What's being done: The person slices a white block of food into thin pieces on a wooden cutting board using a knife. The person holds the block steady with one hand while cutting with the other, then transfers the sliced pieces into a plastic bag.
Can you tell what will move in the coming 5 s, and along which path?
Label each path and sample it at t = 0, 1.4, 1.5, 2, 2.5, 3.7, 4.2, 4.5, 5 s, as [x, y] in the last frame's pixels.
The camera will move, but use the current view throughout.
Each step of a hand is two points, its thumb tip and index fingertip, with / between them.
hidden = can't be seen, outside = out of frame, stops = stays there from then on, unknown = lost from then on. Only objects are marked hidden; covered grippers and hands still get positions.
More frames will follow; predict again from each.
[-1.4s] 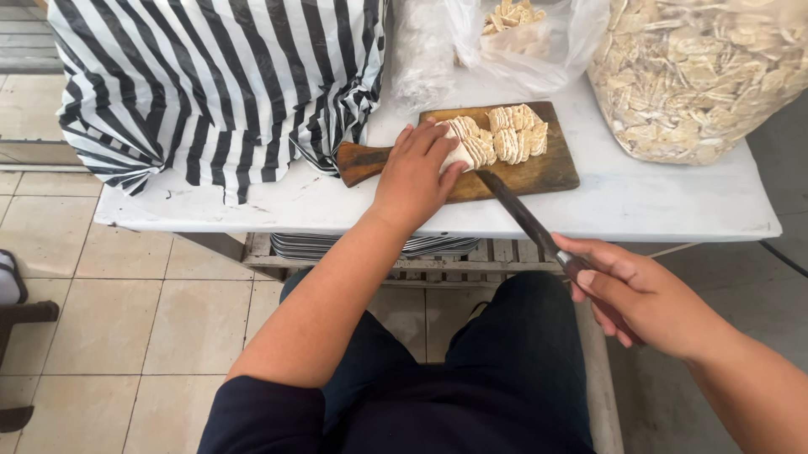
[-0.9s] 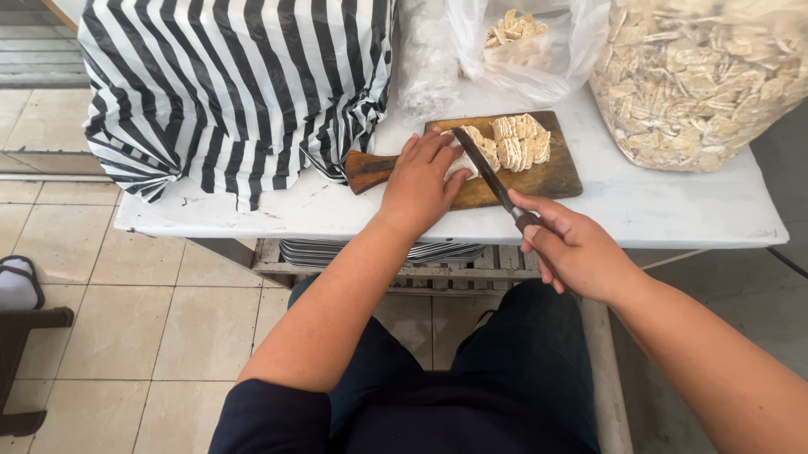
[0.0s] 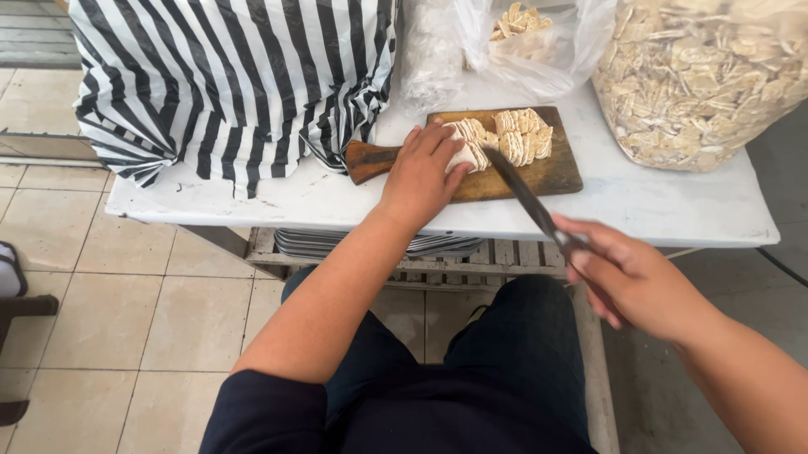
kitchen knife with dark handle: [543, 219] [499, 186] [508, 182] [506, 192] [508, 187] [521, 198] [493, 174] [513, 206] [520, 198]
left hand: [467, 165]/[460, 144] [465, 179]/[463, 147] [466, 179]/[462, 144] [470, 182]/[464, 143] [469, 171]/[467, 143] stops
right hand: [575, 258]/[554, 220] [517, 214]/[504, 180] [524, 214]/[513, 182] [528, 220]/[512, 185] [532, 224]/[516, 186] [547, 237]/[529, 199] [515, 208]/[500, 176] [534, 239]/[518, 207] [547, 237]/[528, 199]

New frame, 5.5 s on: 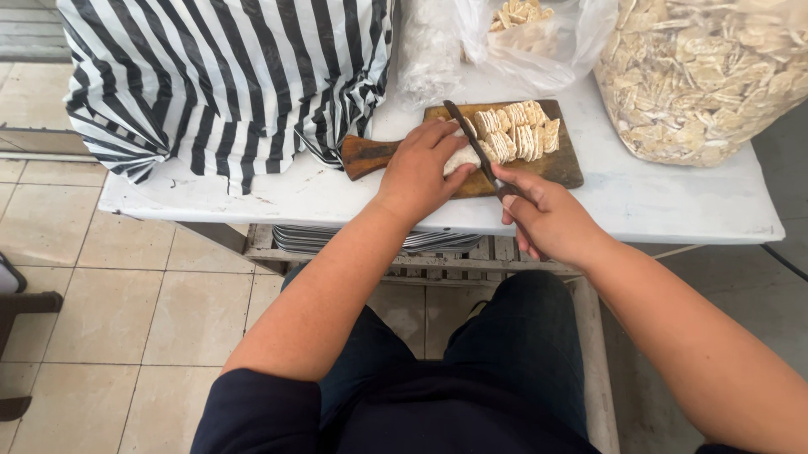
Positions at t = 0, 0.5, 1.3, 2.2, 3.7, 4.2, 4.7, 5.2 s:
kitchen knife with dark handle: [489, 169] [526, 223] [506, 189] [538, 210] [508, 187] [502, 189] [526, 200] [486, 168]
right hand: [509, 205]/[493, 169] [547, 255]/[530, 220] [527, 223]/[512, 186] [568, 247]/[549, 212] [531, 222]/[514, 185] [523, 217]/[508, 188] [551, 236]/[533, 197] [507, 199]/[492, 168]

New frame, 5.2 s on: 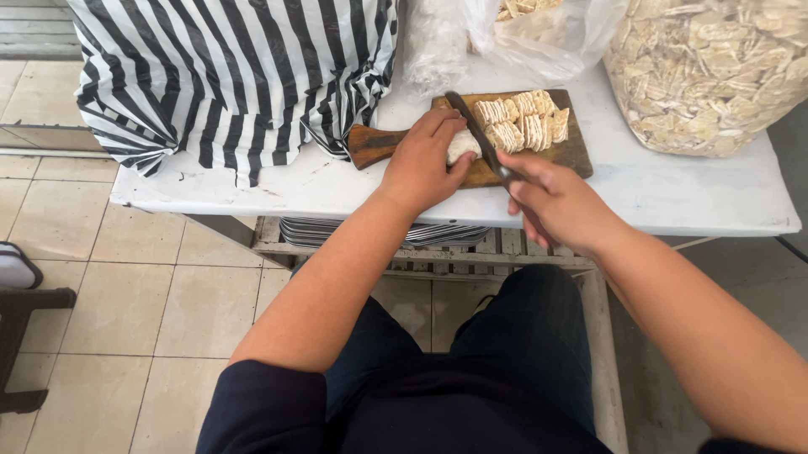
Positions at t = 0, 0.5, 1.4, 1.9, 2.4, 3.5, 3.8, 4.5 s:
kitchen knife with dark handle: [492, 159] [551, 226] [502, 176] [529, 197] [494, 164] [503, 182] [489, 168] [506, 183]
right hand: [515, 190]/[499, 158] [582, 255]/[561, 222] [520, 201]/[506, 169] [554, 234]/[538, 196] [516, 197]/[499, 163] [523, 215]/[508, 177] [509, 202]/[494, 164] [529, 219]/[512, 180]

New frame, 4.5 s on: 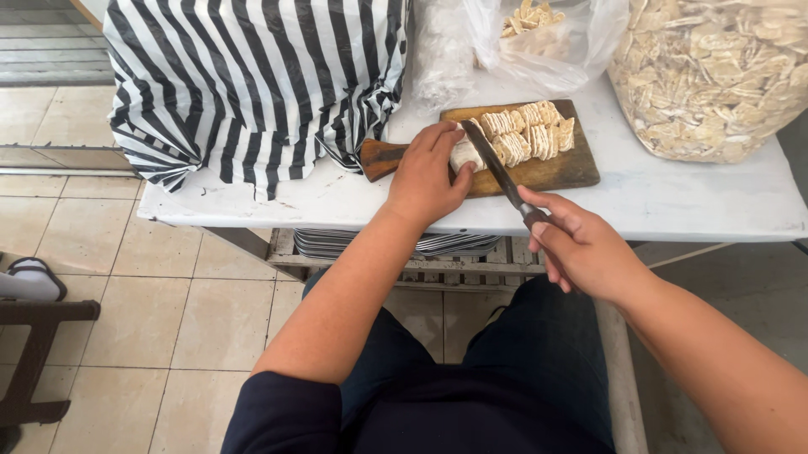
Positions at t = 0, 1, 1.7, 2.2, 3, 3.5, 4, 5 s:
kitchen knife with dark handle: [514, 194] [528, 203] [489, 167] [553, 239] [487, 169] [548, 234] [501, 187] [526, 206]
right hand: [536, 229]/[520, 191] [554, 239]/[538, 202] [510, 198]/[494, 166] [582, 272]/[561, 236] [507, 201]/[492, 167] [579, 271]/[558, 236] [523, 222]/[508, 185] [556, 248]/[538, 209]

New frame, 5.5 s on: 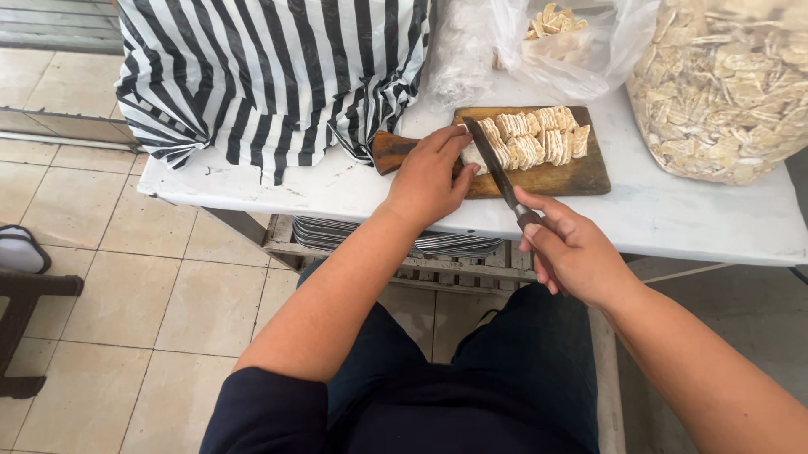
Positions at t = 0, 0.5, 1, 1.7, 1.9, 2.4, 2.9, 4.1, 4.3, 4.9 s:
kitchen knife with dark handle: [509, 193] [517, 212] [522, 202] [503, 193] [533, 233] [513, 186] [507, 192] [502, 184] [494, 171] [556, 233]
right hand: [529, 231]/[516, 192] [538, 246]/[523, 210] [545, 244]/[531, 203] [524, 225]/[510, 190] [552, 264]/[535, 230] [531, 216]/[519, 183] [526, 223]/[513, 187] [523, 221]/[510, 183] [514, 202]/[500, 168] [580, 271]/[560, 233]

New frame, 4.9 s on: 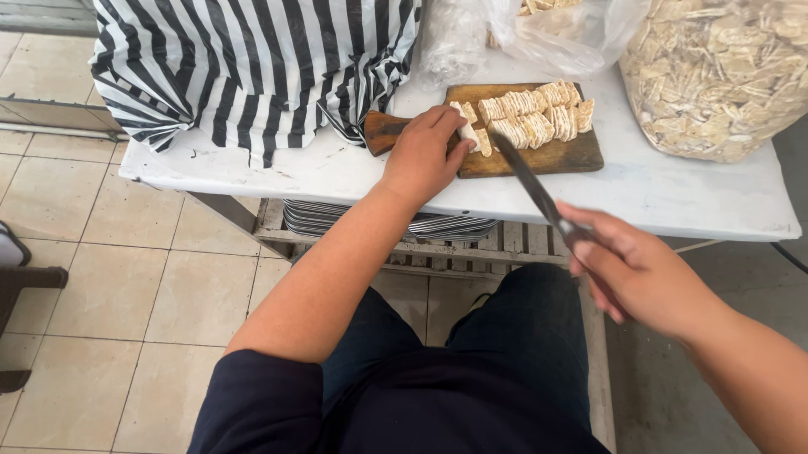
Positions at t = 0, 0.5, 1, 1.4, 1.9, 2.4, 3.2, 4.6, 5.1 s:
kitchen knife with dark handle: [550, 211] [504, 173] [511, 186] [539, 204] [503, 172] [493, 159] [502, 172] [507, 177] [485, 153]
right hand: [574, 247]/[555, 210] [528, 211]/[510, 172] [530, 216]/[515, 183] [563, 245]/[546, 206] [528, 210]/[511, 172] [513, 191]/[499, 159] [528, 210]/[511, 172] [533, 217]/[515, 177] [507, 189]/[493, 154]

